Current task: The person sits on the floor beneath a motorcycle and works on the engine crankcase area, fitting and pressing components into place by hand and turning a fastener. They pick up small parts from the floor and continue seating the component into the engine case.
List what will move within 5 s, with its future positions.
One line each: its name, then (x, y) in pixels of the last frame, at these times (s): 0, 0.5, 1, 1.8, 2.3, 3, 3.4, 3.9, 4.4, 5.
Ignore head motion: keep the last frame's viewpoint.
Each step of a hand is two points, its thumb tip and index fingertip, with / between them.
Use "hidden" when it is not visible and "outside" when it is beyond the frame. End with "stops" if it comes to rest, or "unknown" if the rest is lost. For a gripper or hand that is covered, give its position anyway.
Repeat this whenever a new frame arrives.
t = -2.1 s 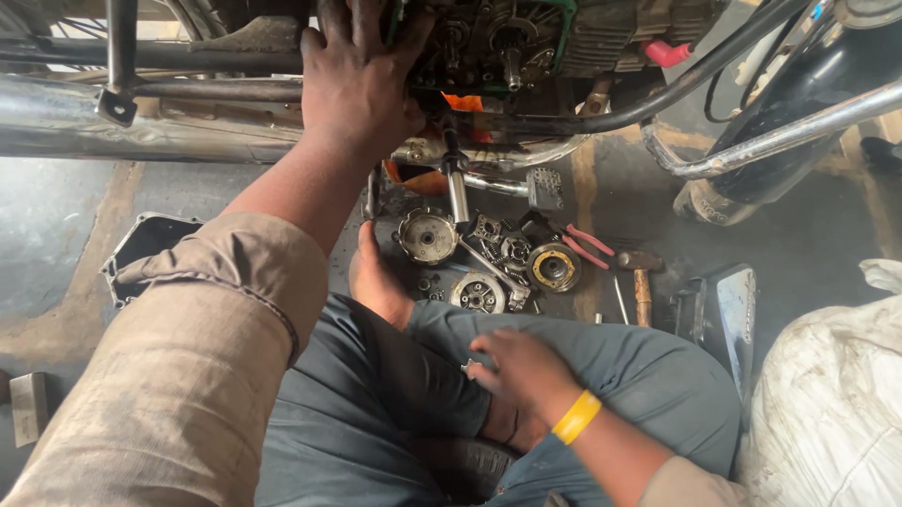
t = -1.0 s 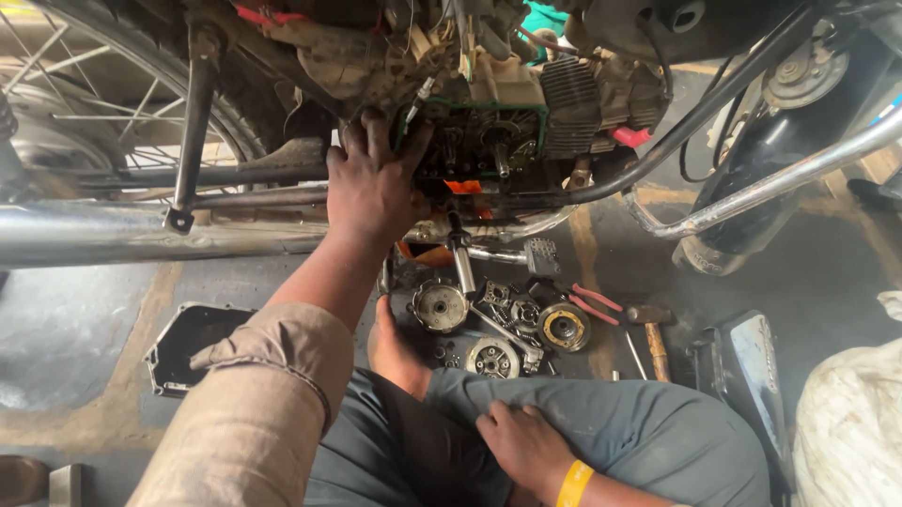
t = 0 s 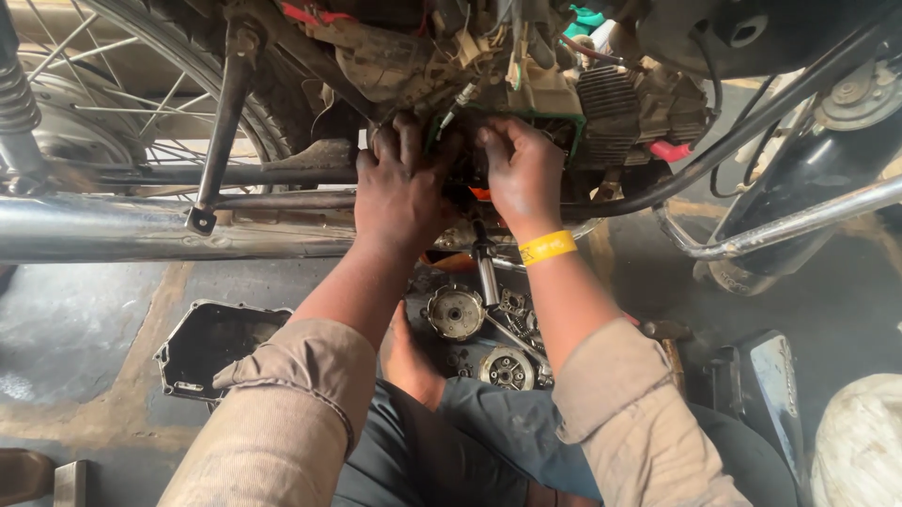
small star-shaped metal cam plate: hidden hidden hidden hidden hidden (514, 148) (494, 126) hidden hidden hidden
left hand: (448, 210)/(459, 128) (446, 198)/(453, 130) (433, 176)/(456, 116) (433, 180)/(457, 121) (436, 184)/(457, 124) (449, 202)/(456, 127) (449, 197)/(459, 123) (442, 185)/(454, 122) (436, 181)/(457, 120) (436, 177)/(459, 128)
right hand: (480, 133)/(485, 124) (476, 120)/(484, 119) (477, 131)/(478, 120) (480, 130)/(484, 127) (478, 133)/(485, 133) (521, 156)/(526, 154) (501, 134)/(507, 116) (477, 122)/(487, 110) (480, 120)/(492, 124) (486, 131)/(483, 117)

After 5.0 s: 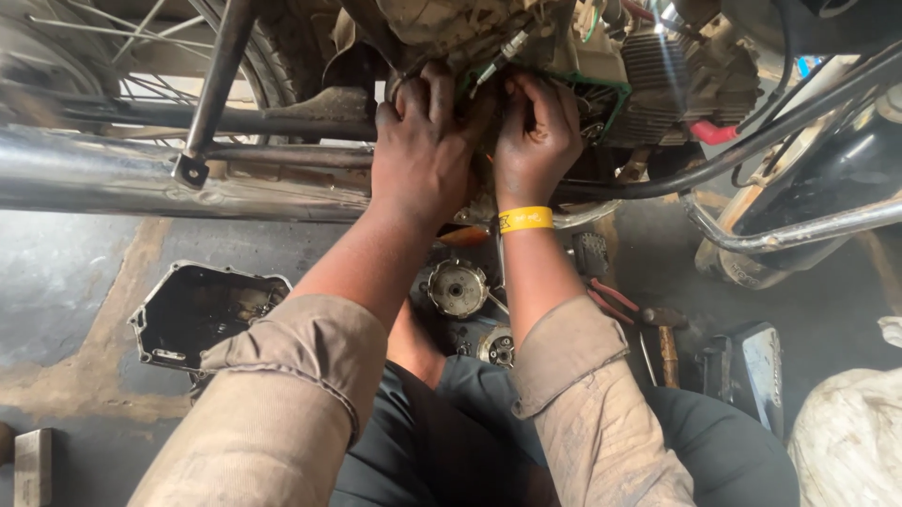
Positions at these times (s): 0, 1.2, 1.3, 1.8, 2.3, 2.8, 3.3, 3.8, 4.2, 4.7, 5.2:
left hand: (461, 144)/(493, 88) (461, 143)/(487, 78) (460, 144)/(486, 84) (465, 136)/(493, 74) (462, 138)/(490, 72) (462, 141)/(489, 77) (464, 148)/(497, 70) (465, 150)/(503, 76) (464, 147)/(500, 79) (478, 138)/(497, 85) (469, 137)/(499, 88)

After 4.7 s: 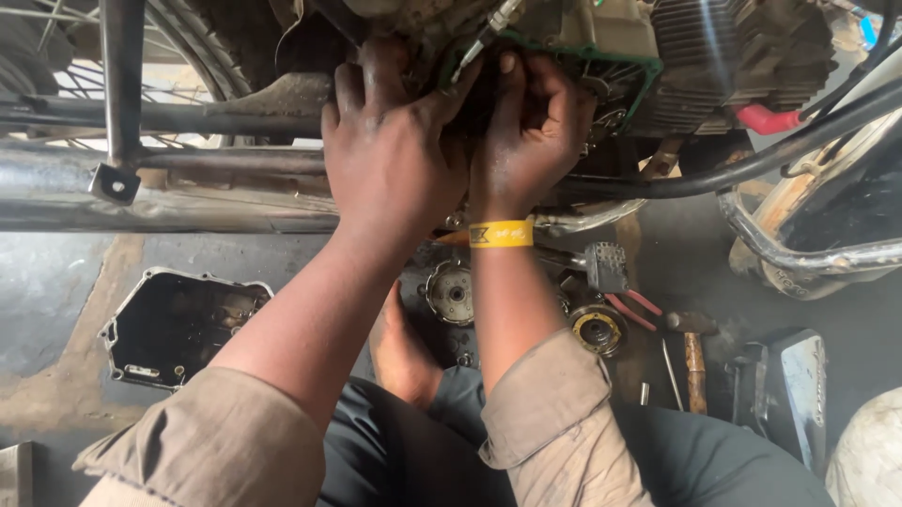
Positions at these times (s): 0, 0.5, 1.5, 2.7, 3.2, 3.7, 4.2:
left hand: (455, 131)/(476, 60) (445, 129)/(480, 64) (425, 152)/(432, 104) (425, 162)/(469, 76) (445, 173)/(464, 95) (452, 326)/(461, 298) (453, 378)/(449, 364)
right hand: (512, 63)/(527, 56) (497, 70)/(522, 50) (514, 54)/(517, 61) (527, 60)/(540, 61) (381, 402)/(399, 358) (730, 452)/(718, 437) (657, 444)/(647, 429)

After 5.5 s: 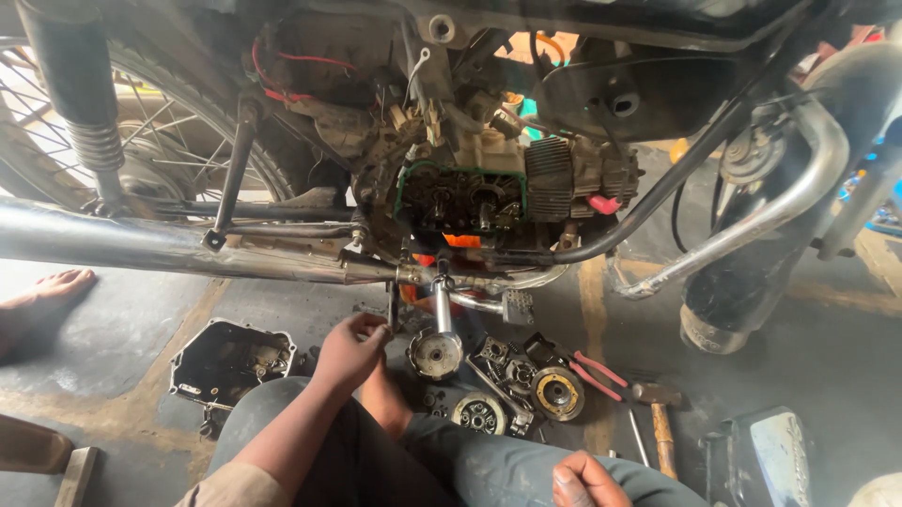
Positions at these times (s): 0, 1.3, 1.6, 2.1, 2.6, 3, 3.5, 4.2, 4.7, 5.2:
left hand: (385, 330)/(382, 325) (412, 173)/(417, 202) (415, 175)/(422, 200) (405, 174)/(412, 200) (404, 171)/(414, 194) (413, 172)/(409, 197) (411, 172)/(411, 199) (409, 168)/(420, 187) (407, 170)/(428, 188) (407, 174)/(420, 181)
right hand: (560, 476)/(559, 484) (500, 477)/(502, 485) (475, 341)/(469, 338) (412, 171)/(434, 177) (410, 161)/(433, 181) (416, 156)/(433, 175) (409, 155)/(429, 175) (413, 158)/(428, 168) (467, 269)/(454, 261) (419, 173)/(425, 159)

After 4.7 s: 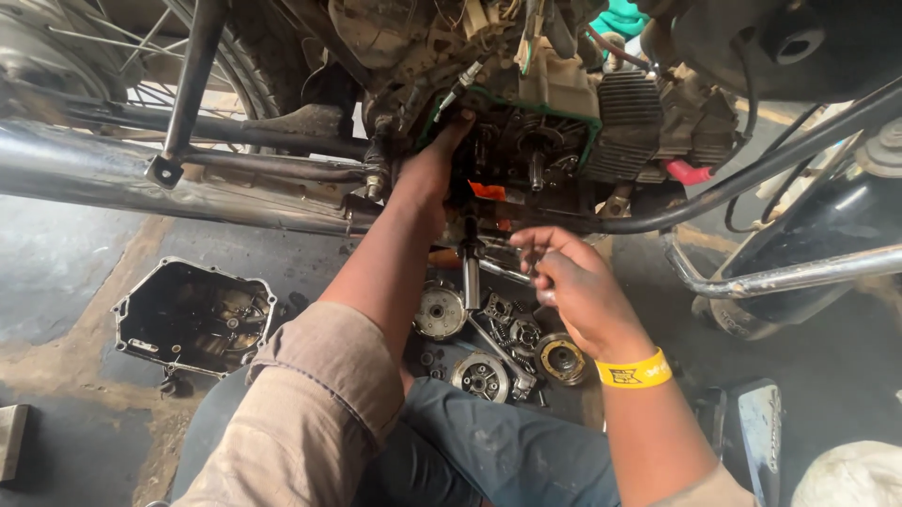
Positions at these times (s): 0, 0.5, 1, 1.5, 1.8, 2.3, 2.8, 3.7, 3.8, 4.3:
left hand: (469, 115)/(480, 138) (464, 120)/(469, 127) (459, 124)/(466, 129) (460, 114)/(458, 125) (462, 113)/(458, 117) (465, 114)/(456, 123) (460, 118)/(472, 119) (462, 119)/(454, 124) stops
right hand: (539, 256)/(522, 243) (495, 125)/(503, 105) (475, 112)/(481, 102) (498, 124)/(502, 110) (489, 131)/(497, 110) (490, 144)/(483, 109) (484, 160)/(470, 105) (481, 107)/(490, 108) (480, 106)/(488, 111) (478, 115)/(486, 103)

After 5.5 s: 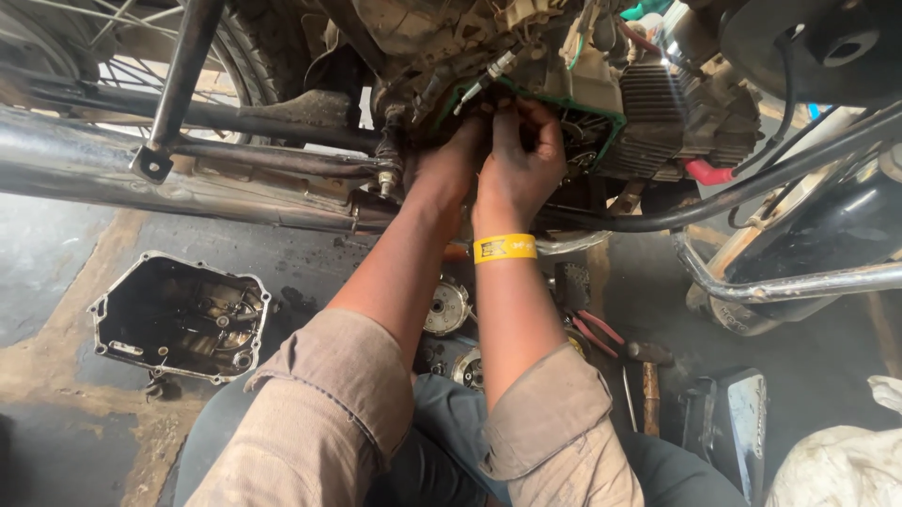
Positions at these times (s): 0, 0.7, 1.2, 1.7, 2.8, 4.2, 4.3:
left hand: (480, 116)/(478, 118) (474, 114)/(464, 124) (475, 111)/(457, 128) (472, 115)/(467, 131) (481, 118)/(461, 118) (480, 107)/(465, 115) (482, 105)/(468, 112)
right hand: (505, 106)/(512, 99) (480, 101)/(504, 109) (482, 99)/(495, 113) (473, 95)/(492, 109) (503, 103)/(511, 106) stops

